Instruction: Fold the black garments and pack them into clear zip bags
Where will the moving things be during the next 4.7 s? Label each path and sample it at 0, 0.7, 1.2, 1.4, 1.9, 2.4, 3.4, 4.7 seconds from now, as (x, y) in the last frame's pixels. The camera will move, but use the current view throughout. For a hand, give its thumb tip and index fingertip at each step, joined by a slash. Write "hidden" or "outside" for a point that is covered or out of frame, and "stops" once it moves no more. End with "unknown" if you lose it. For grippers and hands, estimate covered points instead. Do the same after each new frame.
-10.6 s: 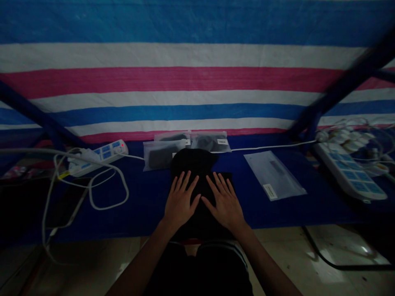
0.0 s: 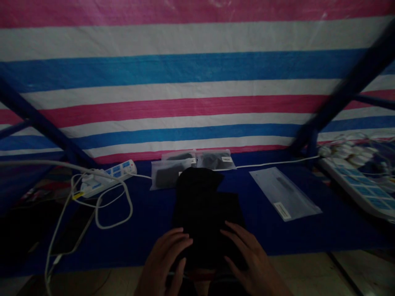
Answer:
black garment: (206, 220) (207, 223) (207, 211) (206, 206) (206, 212) (205, 210) stops
left hand: (179, 263)/(190, 245) (169, 266)/(187, 244) (173, 239)/(181, 234) (179, 222)/(185, 221) (177, 211)/(180, 208) (179, 199)/(181, 202) (178, 189)/(177, 188) (173, 192)/(174, 189)
right hand: (232, 251)/(221, 230) (257, 264)/(227, 238) (245, 237)/(237, 230) (237, 223)/(231, 219) (236, 208)/(232, 210) (228, 197)/(227, 199) (226, 182)/(230, 189) (230, 183)/(230, 183)

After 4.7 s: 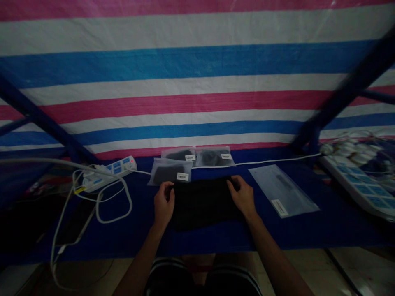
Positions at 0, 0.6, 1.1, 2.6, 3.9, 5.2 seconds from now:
black garment: (203, 204) (209, 200) (207, 201) (206, 206) (207, 212) (210, 219)
left hand: (172, 188)/(173, 185) (203, 209)/(205, 192) (204, 210)/(204, 192) (202, 220)/(205, 199) (193, 217)/(197, 202) (202, 274)/(202, 222)
right hand: (228, 180)/(229, 180) (237, 178)/(236, 177) (207, 202)/(202, 187) (208, 215)/(215, 190) (224, 255)/(217, 224) (233, 256)/(223, 228)

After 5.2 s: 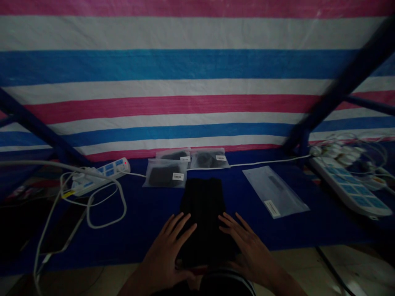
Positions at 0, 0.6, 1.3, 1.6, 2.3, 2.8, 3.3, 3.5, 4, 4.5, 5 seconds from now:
black garment: (204, 221) (206, 231) (207, 210) (206, 208) (205, 207) stops
left hand: (196, 278)/(196, 225) (177, 259)/(198, 238) (186, 219)/(187, 220) (186, 211)/(187, 217) (189, 201)/(186, 208) (188, 199)/(184, 202) (207, 207)/(210, 202) (209, 212)/(211, 198) (208, 213)/(211, 198) (207, 213)/(205, 194) (193, 223)/(207, 204)
right hand: (228, 258)/(218, 230) (242, 254)/(223, 241) (229, 219)/(226, 218) (223, 204)/(226, 214) (225, 197)/(224, 204) (224, 197)/(225, 201) (223, 197)/(225, 201) (223, 196)/(224, 201) (220, 197)/(218, 198) (210, 204)/(210, 188) (212, 205)/(216, 188)

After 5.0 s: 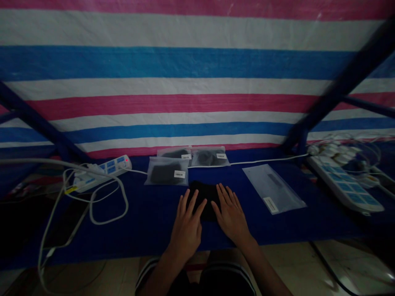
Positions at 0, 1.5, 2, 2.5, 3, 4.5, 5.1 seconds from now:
black garment: (204, 201) (211, 220) (209, 219) (209, 216) (211, 214) (208, 208) (208, 208)
left hand: (194, 219)/(208, 200) (197, 226)/(203, 216) (197, 221)/(196, 211) (196, 214)/(193, 218) (199, 208)/(196, 208) unknown
right hand: (213, 202)/(217, 186) (224, 258)/(219, 218) (224, 232)/(218, 220) (222, 223)/(221, 213) (224, 224)/(231, 201) unknown

